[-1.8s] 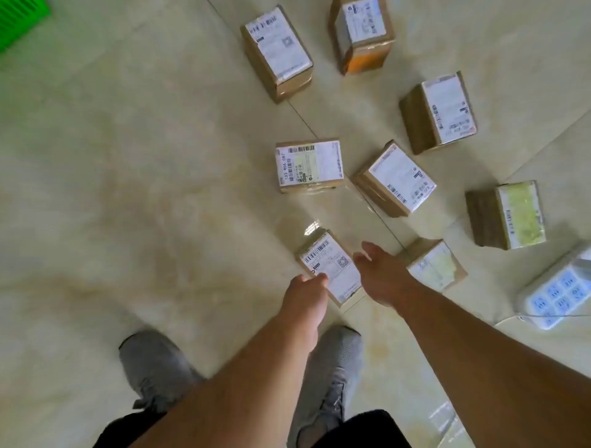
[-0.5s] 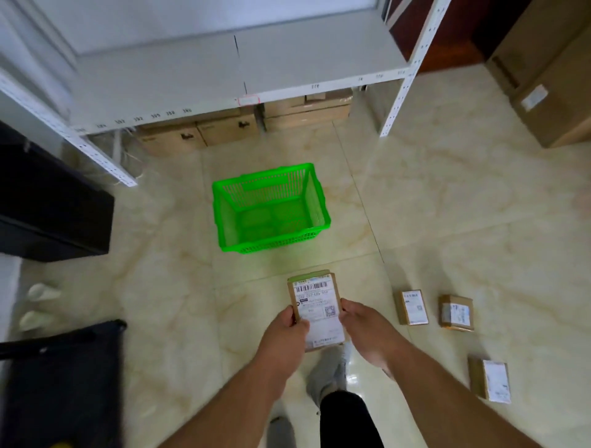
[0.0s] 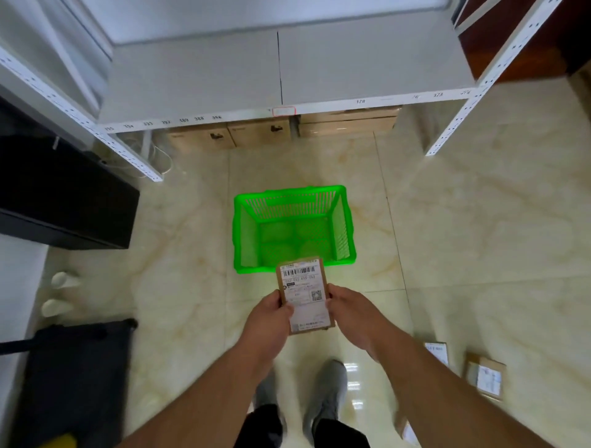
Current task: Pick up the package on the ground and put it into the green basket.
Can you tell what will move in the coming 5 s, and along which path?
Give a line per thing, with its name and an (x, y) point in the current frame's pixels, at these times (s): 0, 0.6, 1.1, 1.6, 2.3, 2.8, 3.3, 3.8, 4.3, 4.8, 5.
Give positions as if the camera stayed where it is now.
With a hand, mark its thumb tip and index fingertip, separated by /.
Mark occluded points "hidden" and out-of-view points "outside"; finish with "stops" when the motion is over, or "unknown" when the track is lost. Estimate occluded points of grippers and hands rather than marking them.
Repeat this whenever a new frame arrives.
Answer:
small cardboard box with white QR label: (305, 296) (268, 230) (271, 227) (265, 227) (270, 225) stops
cardboard box with yellow-stained white label: (422, 435) (422, 435) (422, 435) (422, 435) (422, 435) (422, 435) (422, 435) (422, 435) (424, 434) (418, 430) (415, 409)
left hand: (290, 310)/(305, 292) (258, 237)/(265, 223) (270, 231)/(273, 225) (274, 231)/(271, 224) (286, 233)/(285, 230) (321, 304)/(323, 297) (394, 415)/(391, 399) (418, 443)/(407, 427) outside outside/(426, 439) (413, 433)/(430, 425)
right hand: (333, 305)/(308, 292) (277, 226)/(266, 226) (274, 217)/(277, 223) (267, 220)/(266, 222) (302, 238)/(301, 234) (353, 331)/(351, 333) outside outside outside/(454, 438) outside/(432, 438) (440, 435)/(430, 423)

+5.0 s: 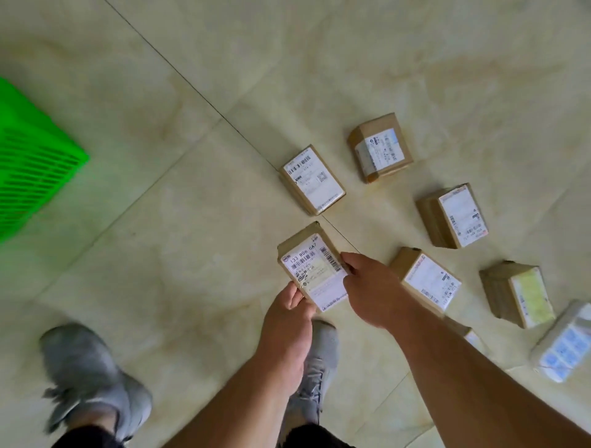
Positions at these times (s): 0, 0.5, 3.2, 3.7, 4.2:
cardboard box with yellow-stained white label: (314, 268) outside outside stops
left hand: (314, 312)/(328, 281) outside outside (259, 226)/(255, 215) (314, 198)/(316, 193)
right hand: (354, 277)/(335, 272) outside (102, 246)/(88, 270) (330, 208)/(332, 201) (335, 181)/(332, 182)

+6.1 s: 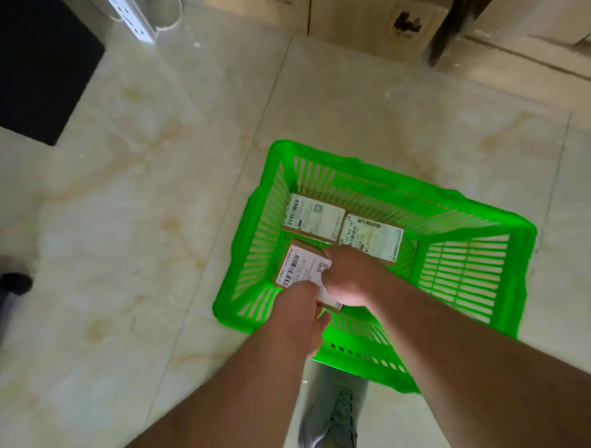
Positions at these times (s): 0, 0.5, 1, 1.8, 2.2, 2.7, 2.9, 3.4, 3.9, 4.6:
brown cardboard box with white QR label: (310, 275) (291, 268) (296, 270) stops
right hand: (324, 276)/(324, 268) (309, 267)/(304, 259) (372, 291)/(369, 265) outside outside outside outside outside outside outside

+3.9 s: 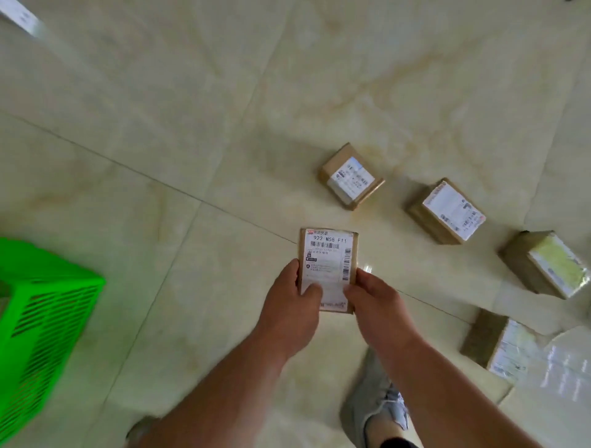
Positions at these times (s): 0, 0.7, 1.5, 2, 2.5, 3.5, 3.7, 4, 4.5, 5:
cardboard box with white 922 label: (328, 270) outside outside (32, 336) (12, 342) (13, 337) stops
left hand: (313, 287)/(325, 268) outside outside outside outside outside/(76, 398) (171, 437)/(193, 388) (391, 414)/(365, 389) (527, 368)/(498, 347) (517, 370)/(514, 360)
right hand: (345, 293)/(330, 275) outside outside outside outside (195, 415)/(205, 391) (325, 418)/(330, 394) outside (559, 406)/(576, 408) (528, 379)/(512, 365)

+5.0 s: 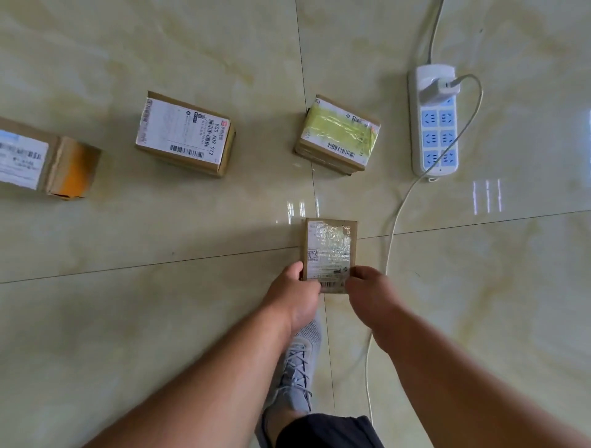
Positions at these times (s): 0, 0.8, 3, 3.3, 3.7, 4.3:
cardboard box with faded taped label: (330, 256) outside outside outside outside outside

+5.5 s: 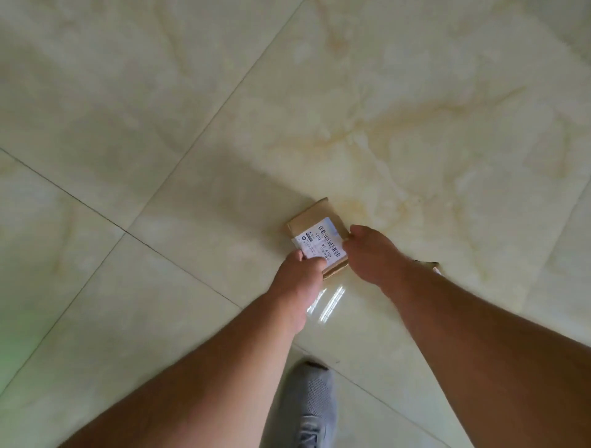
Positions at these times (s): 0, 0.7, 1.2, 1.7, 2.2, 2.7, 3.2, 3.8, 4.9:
cardboard box with orange tape: (319, 238) outside hidden outside outside hidden hidden hidden hidden
cardboard box with white 900 label: (430, 268) (430, 268) (430, 268) (430, 268) (430, 268) (430, 268) (430, 268) (428, 305) (319, 334)
left hand: (326, 262)/(321, 257) outside unknown
right hand: (351, 240)/(346, 238) outside unknown

